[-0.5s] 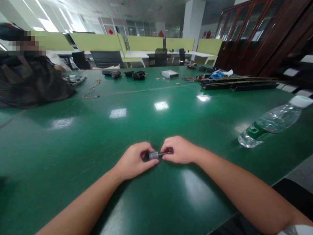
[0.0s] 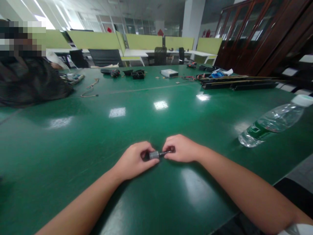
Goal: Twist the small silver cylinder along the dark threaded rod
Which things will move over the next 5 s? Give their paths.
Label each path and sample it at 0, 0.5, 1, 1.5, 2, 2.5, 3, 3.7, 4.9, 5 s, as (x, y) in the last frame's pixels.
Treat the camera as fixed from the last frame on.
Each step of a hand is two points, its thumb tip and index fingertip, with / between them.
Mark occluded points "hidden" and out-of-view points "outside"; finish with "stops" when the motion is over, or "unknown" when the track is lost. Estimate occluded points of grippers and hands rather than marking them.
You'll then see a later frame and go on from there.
right hand: (166, 156)/(164, 154) (168, 155)/(166, 154) (175, 152)/(172, 150) (165, 157)/(164, 154) (164, 158)/(161, 155) (164, 157)/(161, 154) (165, 157)/(162, 155) (167, 156)/(165, 154) (178, 152)/(174, 151) (178, 152)/(175, 151)

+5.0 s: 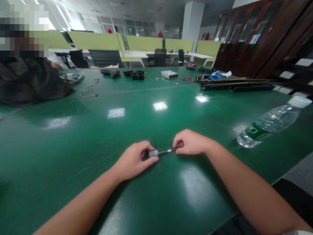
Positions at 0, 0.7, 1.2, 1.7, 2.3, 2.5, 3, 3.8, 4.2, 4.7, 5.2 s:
right hand: (178, 152)/(175, 151) (163, 156)/(160, 153) (163, 157)/(159, 154) (164, 156)/(160, 154) (166, 156)/(161, 154) (167, 155)/(162, 154) (166, 156)/(164, 154) (166, 155)/(164, 152) (161, 154)/(160, 151) (163, 154)/(160, 152) (165, 154)/(162, 152)

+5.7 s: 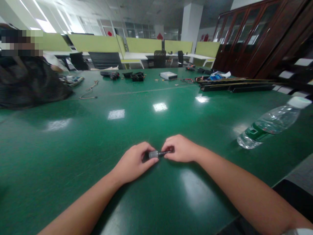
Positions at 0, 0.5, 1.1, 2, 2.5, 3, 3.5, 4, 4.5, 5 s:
right hand: (166, 156)/(163, 154) (168, 156)/(165, 154) (176, 153)/(173, 151) (161, 157)/(158, 154) (161, 156)/(159, 155) (163, 156)/(160, 154) (165, 156)/(163, 154) (174, 153)/(170, 151) (163, 156)/(160, 152) (161, 157)/(158, 154)

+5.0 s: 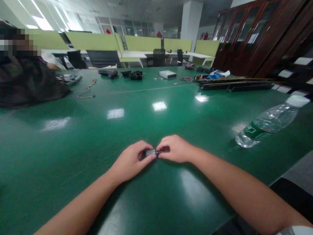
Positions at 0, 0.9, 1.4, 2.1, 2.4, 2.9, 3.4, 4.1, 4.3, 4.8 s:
right hand: (159, 156)/(157, 154) (161, 156)/(159, 154) (163, 156)/(160, 154) (166, 155)/(163, 154) (169, 154)/(166, 153) (173, 154)/(170, 151) (160, 156)/(157, 152) stops

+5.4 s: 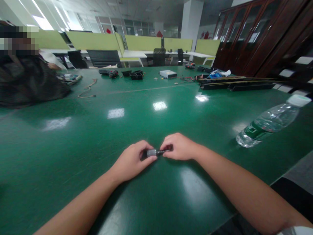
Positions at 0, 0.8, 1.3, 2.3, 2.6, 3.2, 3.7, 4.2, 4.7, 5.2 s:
right hand: (164, 155)/(161, 153) (173, 151)/(169, 150) (173, 152)/(169, 149) (159, 156)/(159, 152) (159, 156)/(158, 152) (159, 156)/(157, 152) (155, 157)/(153, 150) (158, 158)/(156, 150) (158, 154)/(155, 151) (158, 154)/(156, 153)

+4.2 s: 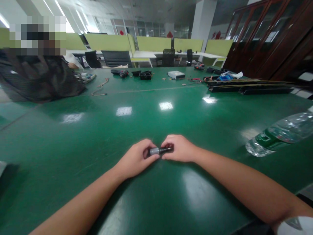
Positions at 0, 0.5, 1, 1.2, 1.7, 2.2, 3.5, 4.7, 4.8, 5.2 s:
right hand: (163, 158)/(162, 150) (163, 155)/(161, 151) (163, 155)/(161, 153) (164, 155)/(162, 153) (164, 154)/(162, 152) (166, 155)/(164, 153) (168, 154)/(163, 151) (165, 155)/(162, 154) (165, 155)/(162, 153) (168, 154)/(166, 154)

